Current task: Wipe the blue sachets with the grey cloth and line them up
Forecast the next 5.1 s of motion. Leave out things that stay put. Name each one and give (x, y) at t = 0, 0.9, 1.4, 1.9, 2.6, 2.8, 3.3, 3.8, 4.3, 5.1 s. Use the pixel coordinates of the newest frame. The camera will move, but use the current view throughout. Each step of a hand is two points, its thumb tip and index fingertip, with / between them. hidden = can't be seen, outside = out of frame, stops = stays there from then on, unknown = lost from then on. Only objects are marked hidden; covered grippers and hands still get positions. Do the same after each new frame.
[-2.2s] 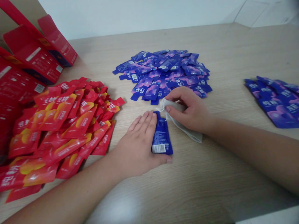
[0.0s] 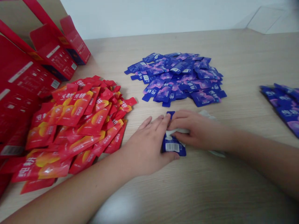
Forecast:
blue sachet: (173, 138) (171, 134) (173, 134) (168, 131) (171, 134) stops
grey cloth: (192, 132) (192, 135) (193, 118) (191, 132) (189, 126) (189, 133) (190, 133) (194, 137) (192, 138) (189, 130)
left hand: (178, 155)/(171, 116) (174, 150)/(162, 117) (176, 147)/(166, 114) (172, 145)/(164, 113) (178, 149)/(166, 114) (179, 149)/(166, 115) (178, 149)/(166, 115) (178, 149)/(167, 117) stops
right hand: (174, 134)/(169, 135) (173, 142)/(170, 145) (182, 112)/(178, 106) (174, 137)/(170, 138) (175, 137)/(167, 136) (183, 146)/(165, 141) (182, 132)/(169, 127) (185, 131)/(175, 131) (179, 132)/(173, 129) (178, 132)/(172, 125)

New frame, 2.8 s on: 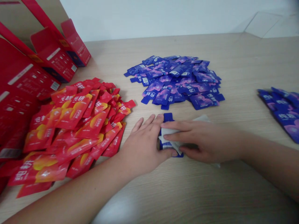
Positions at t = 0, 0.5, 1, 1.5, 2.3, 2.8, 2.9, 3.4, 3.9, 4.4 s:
grey cloth: (187, 136) (188, 136) (192, 141) (190, 141) (187, 134) (186, 140) (186, 140) (191, 123) (188, 141) (190, 129)
left hand: (177, 152)/(165, 118) (176, 152)/(164, 117) (176, 152)/(165, 120) (177, 152)/(166, 120) (177, 151)/(166, 120) (169, 151)/(164, 116) (170, 152)/(166, 117) (178, 164)/(168, 118) (175, 158)/(168, 117) (174, 155)/(167, 117)
right hand: (181, 150)/(163, 144) (180, 136)/(167, 130) (183, 134)/(173, 135) (177, 135)/(171, 132) (176, 135)/(170, 128) (175, 150)/(169, 155) (174, 147)/(168, 152) (180, 121)/(173, 117) (179, 143)/(170, 145) (180, 130)/(171, 126)

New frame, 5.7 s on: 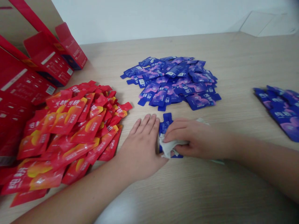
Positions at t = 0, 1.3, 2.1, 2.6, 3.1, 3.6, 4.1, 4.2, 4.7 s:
grey cloth: (185, 143) (184, 135) (183, 142) (184, 129) (185, 144) (184, 141) (188, 126) (189, 123) (186, 141)
right hand: (176, 145)/(167, 145) (171, 132)/(164, 131) (172, 147)/(168, 147) (172, 125)/(168, 122) (175, 143)/(170, 142) (171, 151)/(166, 148) (176, 123)/(171, 121) (176, 121)/(170, 116) (176, 147)/(169, 149)

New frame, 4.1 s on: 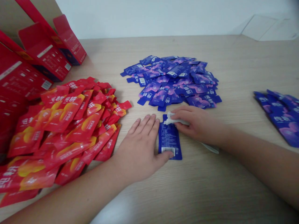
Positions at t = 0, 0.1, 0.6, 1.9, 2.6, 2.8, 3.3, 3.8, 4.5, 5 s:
blue sachet: (170, 139) (170, 138) (167, 136) (171, 142) (171, 143) (171, 144) (169, 139) (171, 126) (167, 136) (170, 140)
grey cloth: (188, 127) (189, 125) (186, 143) (189, 131) (191, 147) (190, 137) (188, 150) (189, 140) (187, 150) (188, 130)
left hand: (172, 152)/(159, 120) (172, 153)/(159, 120) (170, 153)/(160, 122) (174, 157)/(163, 122) (175, 170)/(167, 126) (175, 169)/(166, 126) (174, 165)/(164, 125) (174, 164)/(165, 124) (171, 164)/(167, 121) (172, 165)/(165, 121)
right hand: (176, 124)/(170, 122) (176, 122)/(170, 117) (175, 149)/(168, 150) (174, 128)/(167, 125) (176, 149)/(167, 149) (174, 132)/(166, 130) (178, 153)/(169, 149) (177, 141)/(168, 138) (178, 156)/(168, 158) (175, 127)/(169, 121)

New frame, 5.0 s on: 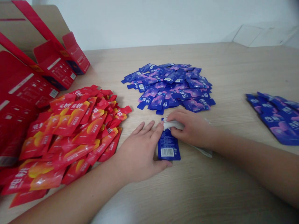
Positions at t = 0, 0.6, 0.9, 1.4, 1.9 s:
grey cloth: (185, 131) (185, 137) (186, 131) (184, 150) (187, 126)
left hand: (171, 165)/(164, 124) (171, 163)/(163, 123) (170, 162)/(163, 123) (169, 162)/(164, 124) (165, 154)/(165, 127)
right hand: (173, 129)/(167, 124) (174, 139)/(165, 137) (175, 132)/(167, 128) (175, 157)/(165, 158) (173, 124)/(168, 120)

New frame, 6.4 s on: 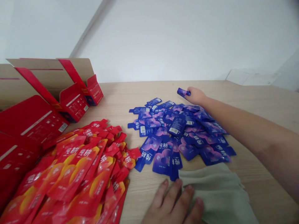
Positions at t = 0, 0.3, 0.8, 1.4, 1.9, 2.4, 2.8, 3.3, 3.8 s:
blue sachet: hidden hidden hidden hidden hidden (176, 194) outside outside (190, 216)
grey cloth: (219, 193) (219, 193) (219, 193) (219, 193) (215, 200) (199, 177) (209, 184) (213, 213) (214, 196)
blue sachet: (183, 93) (149, 132) (147, 140) hidden hidden hidden hidden hidden hidden
left hand: (196, 214)/(201, 203) outside/(203, 204) outside/(204, 204) outside/(206, 202) outside/(197, 196) (163, 195)/(173, 169) outside/(183, 183) outside/(184, 181) outside/(181, 176)
right hand: (182, 97)/(185, 97) (160, 132)/(156, 131) (156, 137)/(151, 135) (164, 120)/(164, 120) (205, 203)/(197, 200) (200, 188)/(189, 172) (211, 183)/(192, 166) (204, 218)/(189, 202) (195, 197)/(187, 195)

